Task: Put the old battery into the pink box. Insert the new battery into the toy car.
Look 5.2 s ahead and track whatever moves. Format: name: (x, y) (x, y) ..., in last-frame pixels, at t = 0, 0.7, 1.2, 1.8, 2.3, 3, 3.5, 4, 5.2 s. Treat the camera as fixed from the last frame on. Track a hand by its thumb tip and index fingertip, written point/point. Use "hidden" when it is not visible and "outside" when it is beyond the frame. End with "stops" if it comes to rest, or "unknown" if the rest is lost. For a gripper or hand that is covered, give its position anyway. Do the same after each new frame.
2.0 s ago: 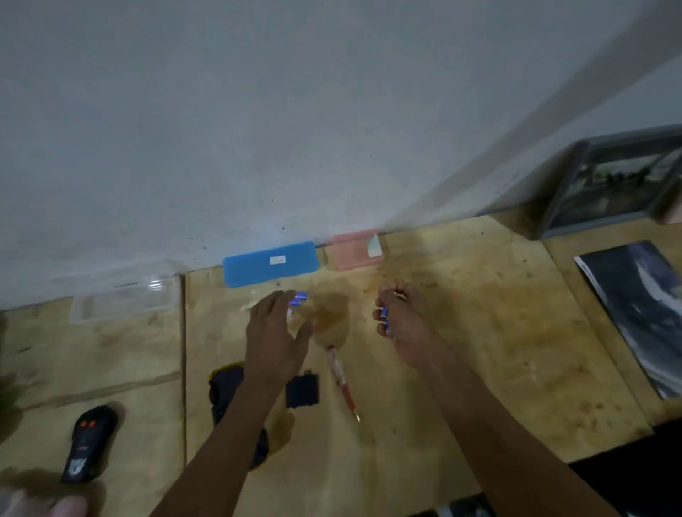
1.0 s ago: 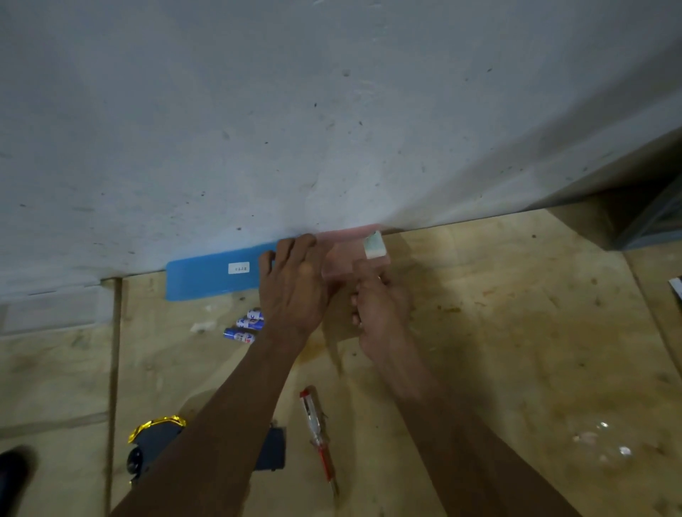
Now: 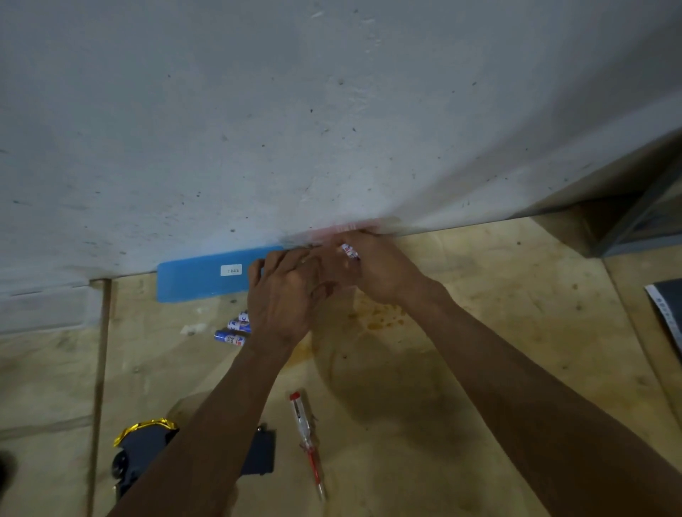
pink plastic box: (339, 250) (346, 261) (346, 262) (344, 256) (342, 256) (360, 247) stops
bunch of blue batteries: (348, 252) (335, 256) stops
blue AA battery: (244, 317) (244, 317) (244, 317) (244, 317) (244, 317) (244, 317) hidden hidden outside
blue AA battery: (239, 326) (239, 326) (239, 326) (239, 326) (239, 326) (239, 326) hidden hidden outside
blue AA battery: (229, 338) (229, 338) (229, 338) (229, 338) (229, 338) (229, 338) (229, 338) (218, 325) outside
yellow and black toy car: (144, 458) (144, 458) (144, 458) (144, 458) (144, 458) (144, 458) (163, 491) (175, 477) outside
left hand: (325, 278)/(311, 262) (329, 278)/(300, 265) (329, 285)/(320, 263) (324, 280)/(321, 260) (304, 291)/(315, 263) (86, 495)/(76, 451) (167, 481)/(110, 422) (207, 483)/(134, 435) outside
right hand: (344, 255)/(333, 246) (369, 263)/(380, 252) (363, 284)/(363, 270) (357, 284)/(357, 271) (351, 297)/(350, 267) (251, 474)/(236, 447) (219, 356)/(217, 320) (225, 328)/(233, 318) outside

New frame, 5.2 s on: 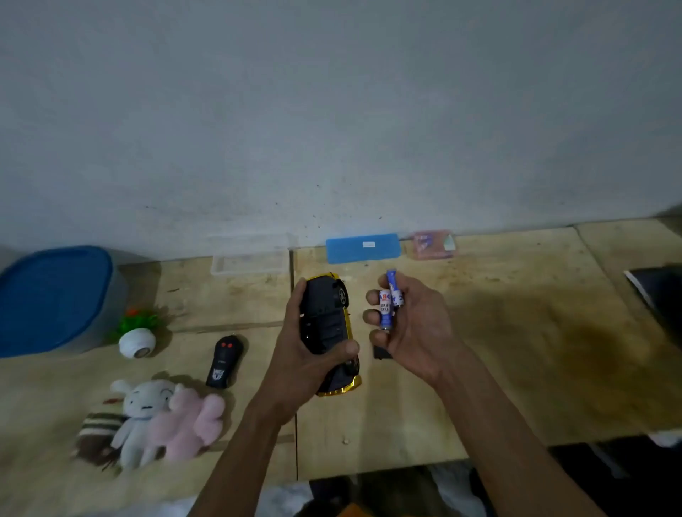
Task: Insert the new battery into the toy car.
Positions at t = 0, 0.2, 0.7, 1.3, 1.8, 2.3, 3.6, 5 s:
blue AA battery: (393, 284) (401, 283) (441, 274) (436, 265) (431, 257) (397, 261) (383, 270) hidden
blue AA battery: (392, 309) (393, 317) (431, 311) (447, 278) (458, 253) (436, 261) (407, 266) (371, 266)
blue AA battery: (385, 307) (385, 308) (418, 302) hidden hidden hidden (433, 236) hidden
yellow and black toy car: (329, 334) (331, 338) (363, 328) (427, 281) (413, 279) (395, 279) (382, 285) (383, 284)
left hand: (358, 353)/(310, 281) (362, 394)/(317, 286) (405, 386)/(360, 273) (467, 332)/(419, 229) (451, 322)/(407, 224) (438, 324)/(384, 223) (425, 325)/(369, 229) (416, 325)/(373, 232)
right hand: (389, 278)/(379, 286) (393, 274)/(383, 285) (432, 259)/(424, 277) (475, 225)/(449, 231) (418, 254)/(427, 250) (392, 259)/(399, 241) (403, 249)/(407, 227) (370, 277)/(360, 274)

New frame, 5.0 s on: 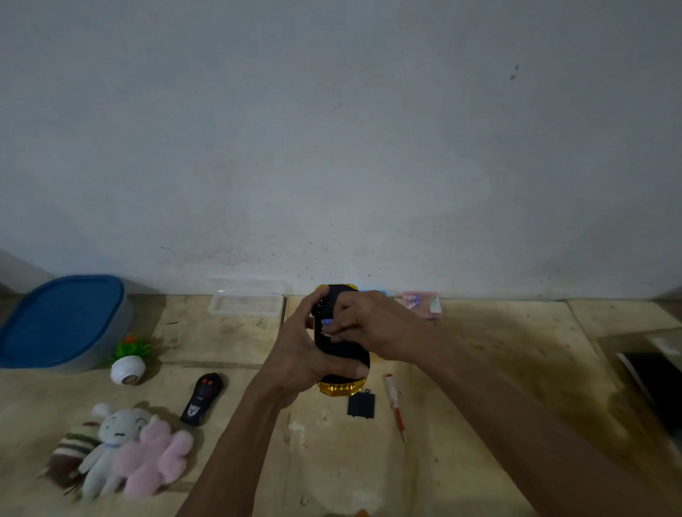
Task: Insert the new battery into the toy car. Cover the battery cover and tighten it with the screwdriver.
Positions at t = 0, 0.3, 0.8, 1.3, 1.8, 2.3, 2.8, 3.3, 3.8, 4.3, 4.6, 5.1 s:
blue AA battery: hidden (329, 316) (325, 324) (327, 325) (322, 323) (319, 327) (318, 333) (301, 373) (310, 376) (303, 372) (304, 365) hidden
blue AA battery: (330, 322) (330, 326) (325, 332) (327, 334) (323, 333) (318, 337) (315, 343) (301, 382) (310, 385) (303, 381) (304, 375) hidden
blue AA battery: hidden (393, 322) (369, 317) (351, 317) (330, 339) (320, 346) (316, 353) (302, 391) (311, 393) (303, 390) (303, 386) (352, 370)
yellow and black toy car: (341, 339) (331, 333) (328, 340) (330, 342) (326, 339) (322, 343) (320, 349) (302, 384) (311, 386) (303, 383) (304, 379) (352, 364)
black battery cover: (361, 404) (361, 404) (361, 404) (361, 404) (361, 404) (361, 404) (361, 404) (356, 402) (360, 403) (365, 374) (366, 363) (355, 346)
left hand: (362, 382)/(338, 291) (354, 374)/(328, 286) (353, 378)/(323, 290) (353, 379)/(323, 291) (348, 379)/(318, 289) (344, 388)/(316, 291) (338, 395)/(320, 302) (319, 427)/(303, 345) (327, 423)/(311, 351) (320, 427)/(307, 343) (323, 431)/(312, 335) (374, 423)/(356, 315)
right hand: (329, 332)/(323, 328) (372, 262)/(364, 281) (364, 314)/(361, 301) (348, 303)/(354, 299) (333, 333)/(345, 325) (328, 342)/(338, 337) (323, 347)/(328, 343) (360, 394)/(369, 393) (351, 403)/(371, 394) (364, 370)/(369, 355) (375, 347)/(375, 340) (359, 320)/(355, 317)

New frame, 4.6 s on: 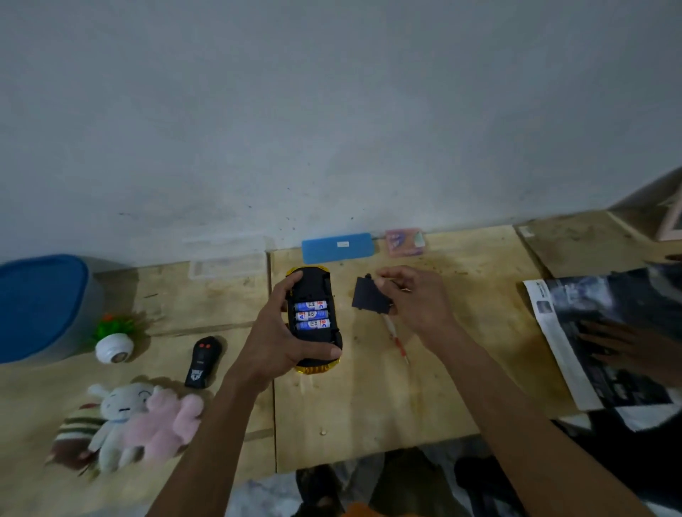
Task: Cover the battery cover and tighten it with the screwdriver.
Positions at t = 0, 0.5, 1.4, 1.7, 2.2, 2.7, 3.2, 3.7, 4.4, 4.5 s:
blue AA battery: (313, 325) (363, 300) hidden hidden hidden hidden hidden hidden hidden hidden
yellow and black toy car: (313, 319) (362, 295) (363, 275) (361, 271) (358, 269) (355, 273) (357, 276) (357, 270) stops
black battery cover: (371, 295) (365, 275) (364, 268) (362, 267) (358, 265) (358, 270) (361, 272) (360, 266) stops
left hand: (341, 362)/(312, 277) (391, 345)/(358, 248) (395, 320)/(355, 227) (392, 318)/(355, 226) (386, 309)/(347, 220) (351, 259)/(339, 222) (351, 256)/(341, 227) (350, 247)/(340, 218) (350, 261)/(337, 224) (350, 262)/(337, 225)
right hand: (377, 280)/(376, 273) (363, 251)/(359, 249) (364, 246)/(362, 241) (361, 248)/(357, 239) (353, 252)/(351, 232) (361, 252)/(380, 240) (368, 261)/(374, 246) (364, 264)/(369, 247) (366, 266)/(377, 239) (367, 270)/(375, 239)

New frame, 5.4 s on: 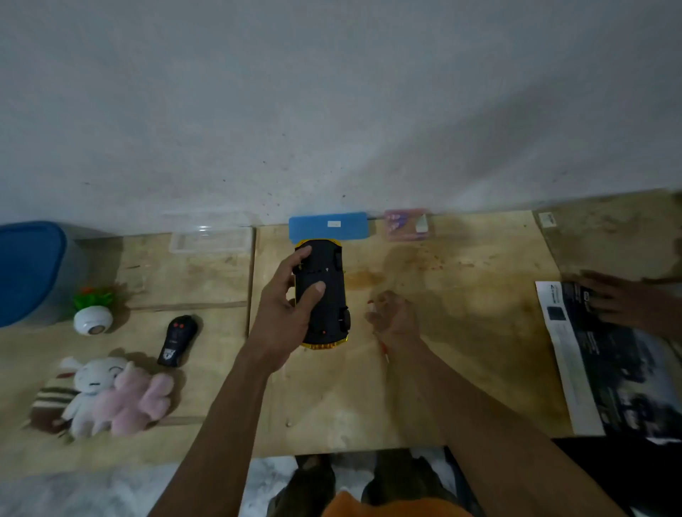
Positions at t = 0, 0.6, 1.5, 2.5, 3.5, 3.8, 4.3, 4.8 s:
yellow and black toy car: (321, 294) (313, 298) (303, 303) (310, 304) (314, 302) (309, 300) stops
black battery cover: (321, 292) (313, 294) (303, 300) (310, 300) (312, 297) stops
red and clear screwdriver: (379, 336) (378, 273) (312, 245) (334, 244) (310, 252) (296, 261) (287, 266) (286, 266)
left hand: (317, 283)/(310, 249) (312, 287)/(303, 250) (319, 306)/(294, 242) (326, 305)/(298, 240) stops
right hand: (363, 316)/(368, 307) (383, 254)/(388, 241) (340, 210)/(370, 158) (357, 208)/(388, 155) (328, 215)/(348, 162) (329, 215)/(330, 170) (330, 209)/(323, 165) (317, 210)/(318, 161)

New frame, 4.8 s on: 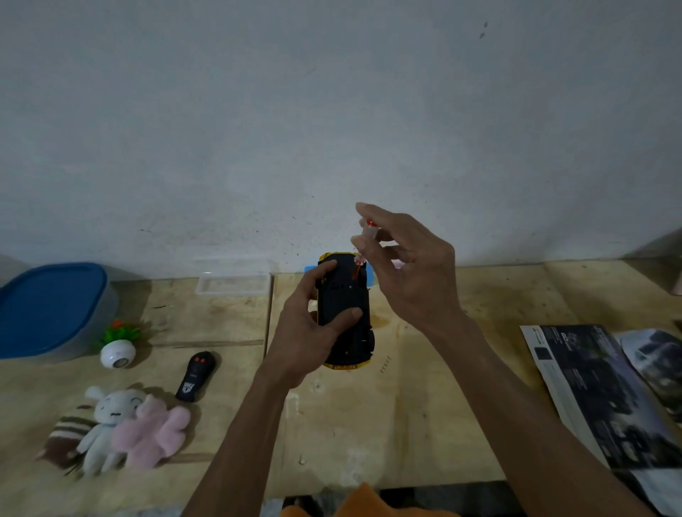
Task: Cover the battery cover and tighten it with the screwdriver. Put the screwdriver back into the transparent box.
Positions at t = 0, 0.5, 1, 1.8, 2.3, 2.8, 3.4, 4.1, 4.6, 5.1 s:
yellow and black toy car: (344, 310) (339, 313) (335, 312) (337, 314) (324, 326) (321, 339) (324, 368) (312, 362) (320, 362) (319, 364)
black battery cover: (344, 306) (339, 308) (335, 308) (337, 310) (324, 322) (321, 336) (326, 365) hidden hidden hidden
red and clear screwdriver: (363, 252) (361, 252) (358, 251) (361, 252) (376, 257) (385, 275) (387, 300) (384, 353) (385, 366) (382, 361)
left hand: (357, 311)/(338, 264) (352, 314)/(332, 265) (348, 313)/(327, 265) (348, 312)/(318, 255) (329, 321)/(310, 286) (325, 328)/(314, 305) (317, 333)/(296, 304) (341, 350)/(312, 324) (338, 355)/(321, 331) (337, 356)/(316, 340)
right hand: (364, 234)/(367, 203) (360, 236)/(367, 209) (359, 238)/(365, 208) (351, 239)/(371, 213) (382, 236)/(401, 224) (398, 252)/(415, 241) (401, 278)/(416, 266) (379, 331)/(393, 325) (377, 347)/(380, 339) (374, 340)/(378, 334)

